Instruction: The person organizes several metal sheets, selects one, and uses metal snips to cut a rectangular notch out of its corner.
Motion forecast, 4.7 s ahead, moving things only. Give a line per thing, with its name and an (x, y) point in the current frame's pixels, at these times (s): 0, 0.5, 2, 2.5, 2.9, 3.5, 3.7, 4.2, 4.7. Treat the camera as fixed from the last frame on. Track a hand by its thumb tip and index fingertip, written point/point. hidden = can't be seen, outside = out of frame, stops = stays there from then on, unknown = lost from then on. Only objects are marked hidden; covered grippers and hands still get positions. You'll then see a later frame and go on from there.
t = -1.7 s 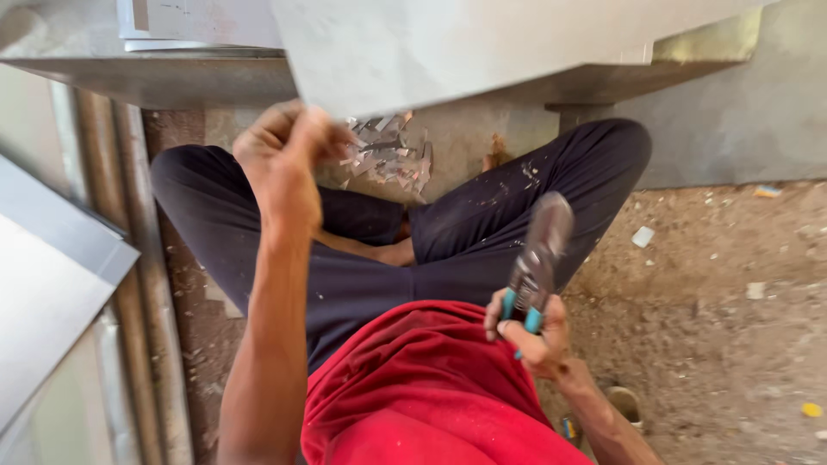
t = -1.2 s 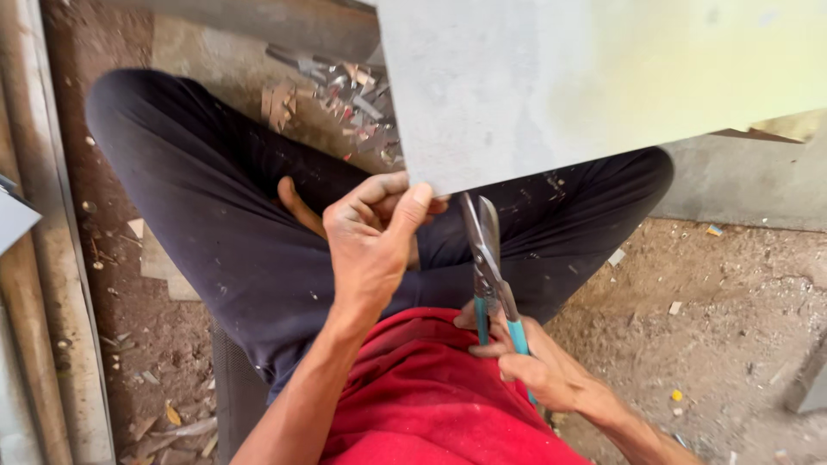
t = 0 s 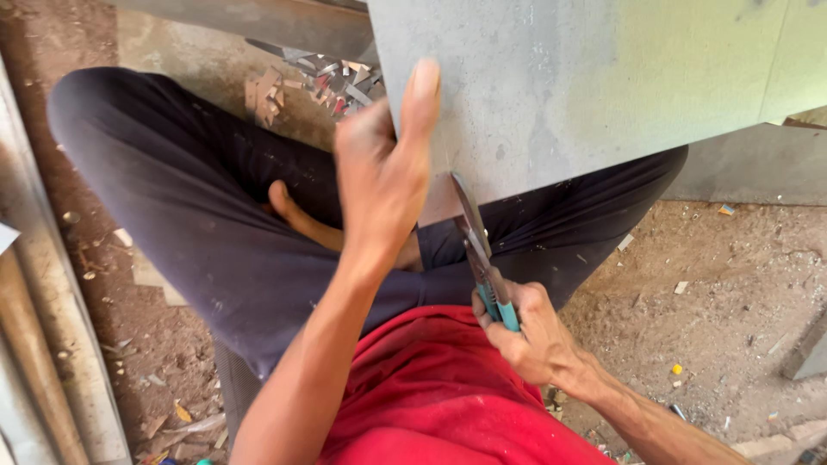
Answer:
metal snips with teal handles: (483, 261) (548, 274) (547, 263) (489, 281) (475, 243) (480, 239) (519, 287) (563, 250) (570, 241)
thin silver metal sheet: (569, 84) (368, 68) (317, 85) (580, 88) (575, 80) (577, 81) (497, 78) (352, 93) (359, 88)
left hand: (421, 92)/(404, 159) (539, 185)/(529, 176) (579, 235)/(542, 188) (412, 188)/(413, 171) (411, 171)/(415, 158) (412, 59)/(399, 117) (430, 126)/(427, 183) (566, 177)/(553, 162) (577, 181)/(566, 167)
right hand: (491, 321)/(482, 310) (542, 353)/(513, 294) (544, 331)/(539, 325) (507, 361)/(475, 313) (485, 329)/(455, 272) (483, 310)/(481, 308) (534, 348)/(509, 325) (543, 324)/(524, 268) (554, 302)/(542, 290)

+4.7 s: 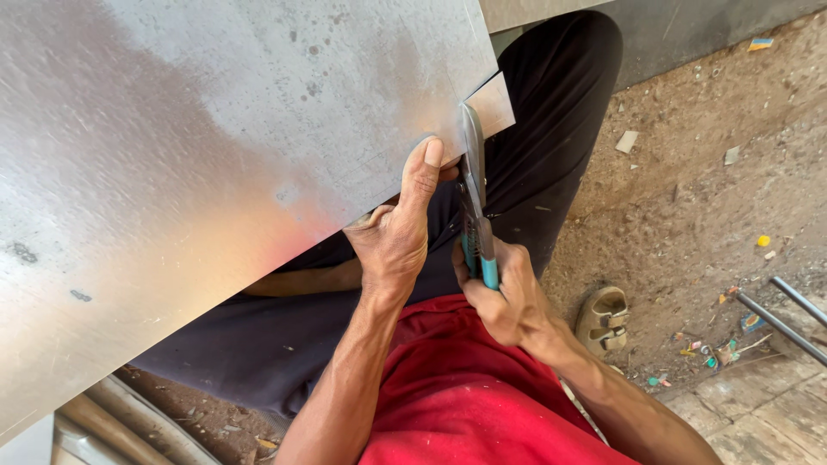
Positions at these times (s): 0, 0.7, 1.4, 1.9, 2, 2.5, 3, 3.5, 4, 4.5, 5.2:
metal snips with teal handles: (477, 209) (460, 213) (339, 283) (315, 257) (323, 255) (341, 269) (471, 229) (472, 218) (500, 230) (433, 245) (344, 243)
thin silver metal sheet: (207, 142) (108, 165) (177, 106) (185, 111) (188, 112) (170, 121) (210, 125) (242, 131) (176, 149) (228, 136) (256, 92)
left hand: (434, 156)/(427, 142) (297, 227)/(275, 205) (147, 264)/(155, 241) (165, 256)/(177, 242) (166, 256)/(178, 242) (49, 206)/(128, 242) (418, 148)/(413, 149) (431, 150)/(428, 138) (442, 148)/(416, 131) (59, 304)/(70, 277) (207, 222)/(216, 205)
right hand: (474, 281)/(466, 268) (490, 274)/(491, 266) (375, 361)/(340, 314) (347, 335)/(324, 299) (353, 328)/(342, 306) (380, 323)/(377, 312) (465, 315)/(437, 272) (472, 294)/(460, 272) (497, 286)/(491, 271) (443, 307)/(436, 301) (366, 320)/(347, 275)

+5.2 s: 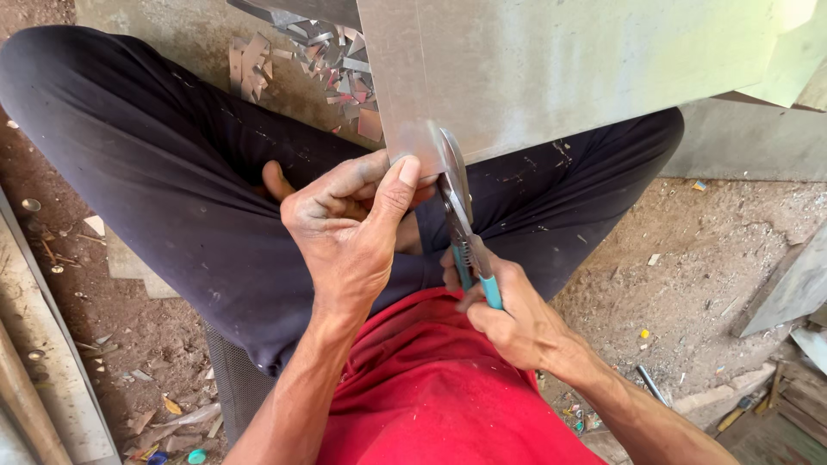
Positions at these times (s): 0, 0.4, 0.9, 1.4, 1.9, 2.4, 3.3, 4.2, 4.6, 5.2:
metal snips with teal handles: (463, 229) (470, 236) (551, 238) (549, 216) (527, 206) (521, 221) (575, 300) (635, 255) (505, 245) (494, 198)
thin silver metal sheet: (562, 67) (566, 71) (365, 36) (393, 61) (378, 46) (360, 16) (656, 201) (655, 210) stops
thin silver metal sheet: hidden hidden hidden hidden hidden outside outside outside (717, 57) (633, 21)
left hand: (406, 168)/(409, 153) (394, 115)/(391, 150) (540, 148)/(533, 140) (561, 146)/(551, 129) (541, 148)/(530, 134) (480, 149)/(453, 123) (620, 263)/(619, 254) (500, 58)/outside (468, 129)/(466, 111) (469, 116)/(465, 100)
right hand: (476, 310)/(449, 261) (480, 298)/(474, 291) (539, 323)/(508, 272) (539, 290)/(516, 234) (527, 276)/(524, 256) (535, 287)/(526, 279) (552, 305)/(551, 294) (576, 292)/(578, 278) (517, 331)/(479, 287) (510, 285)/(481, 244)

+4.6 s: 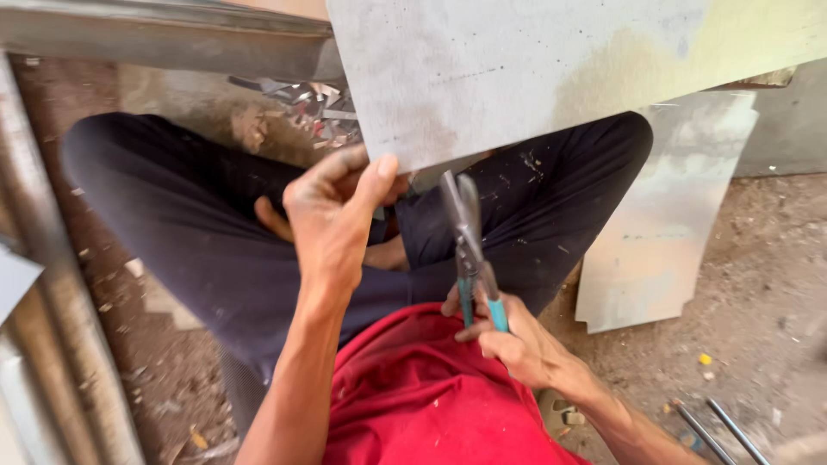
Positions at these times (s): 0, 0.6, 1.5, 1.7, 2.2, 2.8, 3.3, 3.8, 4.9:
metal snips with teal handles: (470, 256) (448, 212) (529, 245) (530, 246) (538, 232) (523, 228) (443, 242) (433, 210) (517, 226)
thin silver metal sheet: (556, 65) (505, 49) (386, 71) (436, 79) (453, 75) (375, 52) (488, 62) (487, 49) (389, 64)
left hand: (389, 153)/(391, 140) (390, 143)/(391, 132) (478, 151)/(463, 167) (544, 156)/(534, 151) (550, 155)/(545, 154) (536, 151)/(496, 119) (355, 151)/(356, 142) (366, 139)/(370, 134) (515, 141)/(506, 133)
right hand: (487, 335)/(453, 298) (465, 287)/(442, 255) (522, 323)/(497, 276) (516, 319)/(488, 274) (528, 295)/(515, 274) (525, 292)/(520, 281) (461, 319)/(432, 288) (444, 293)/(420, 245) (502, 299)/(480, 253)

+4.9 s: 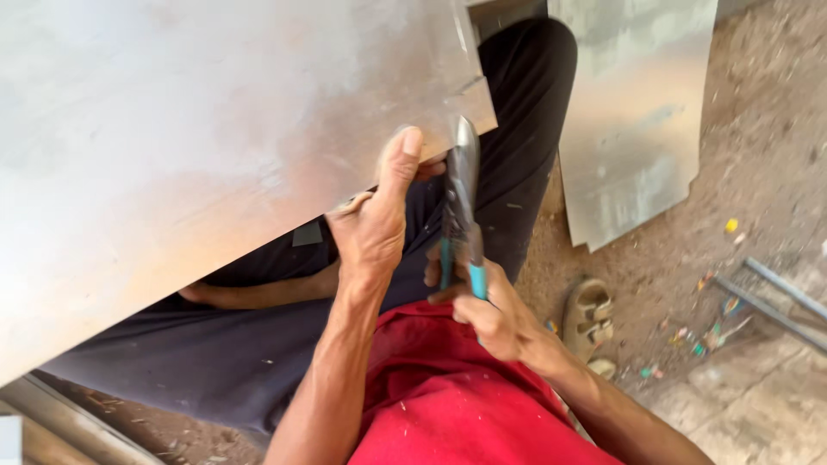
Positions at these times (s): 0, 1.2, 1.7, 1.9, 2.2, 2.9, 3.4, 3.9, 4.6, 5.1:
metal snips with teal handles: (461, 217) (497, 215) (447, 220) (341, 255) (286, 269) (277, 254) (396, 243) (444, 223) (441, 219) (435, 216)
thin silver metal sheet: (213, 129) (162, 136) (127, 140) (181, 106) (165, 109) (112, 120) (68, 163) (221, 141) (161, 169) (91, 176)
left hand: (411, 141)/(405, 128) (435, 118)/(398, 98) (101, 265)/(111, 260) (140, 239)/(162, 232) (130, 261)/(137, 244) (88, 245)/(112, 250) (200, 204)/(234, 242) (405, 163)/(396, 151) (358, 159)/(329, 150) (384, 193)/(347, 157)
right hand: (461, 306)/(432, 257) (495, 269)/(489, 251) (458, 287)/(447, 281) (387, 336)/(364, 311) (327, 353)/(295, 307) (307, 318)/(304, 307) (421, 318)/(392, 289) (449, 305)/(418, 257) (477, 270)/(474, 258) (452, 279)/(447, 268)

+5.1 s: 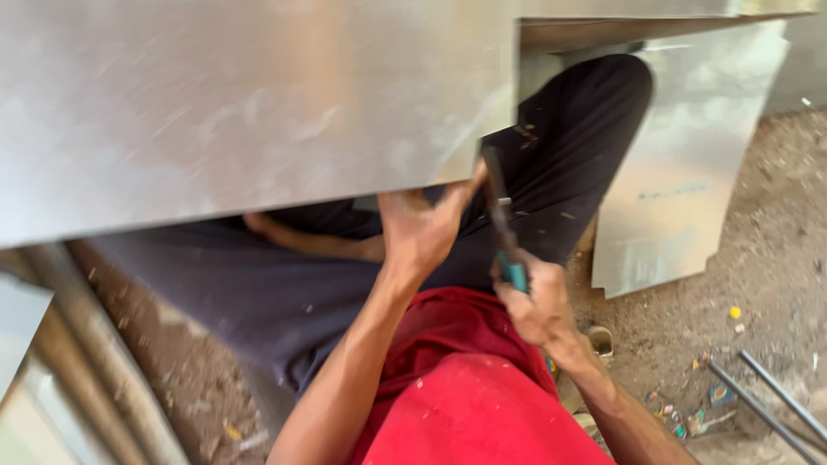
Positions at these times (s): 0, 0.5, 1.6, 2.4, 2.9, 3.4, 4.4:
metal snips with teal handles: (501, 222) (493, 224) (415, 214) (510, 204) (518, 196) (530, 231) (637, 304)
thin silver metal sheet: (252, 101) (216, 108) (413, 47) (307, 65) (339, 73) (278, 75) (730, 205)
left hand: (485, 181)/(457, 144) (8, 201)/(21, 204) (317, 166)/(321, 158) (482, 109)/(484, 108) (499, 124)/(498, 117) (514, 129)/(488, 112) (677, 256)/(672, 248)
right hand: (506, 282)/(500, 273) (494, 274)/(489, 268) (429, 275)/(426, 267) (496, 287)/(475, 242) (505, 264)/(491, 243) (531, 276)/(526, 266) (606, 325)/(599, 306)

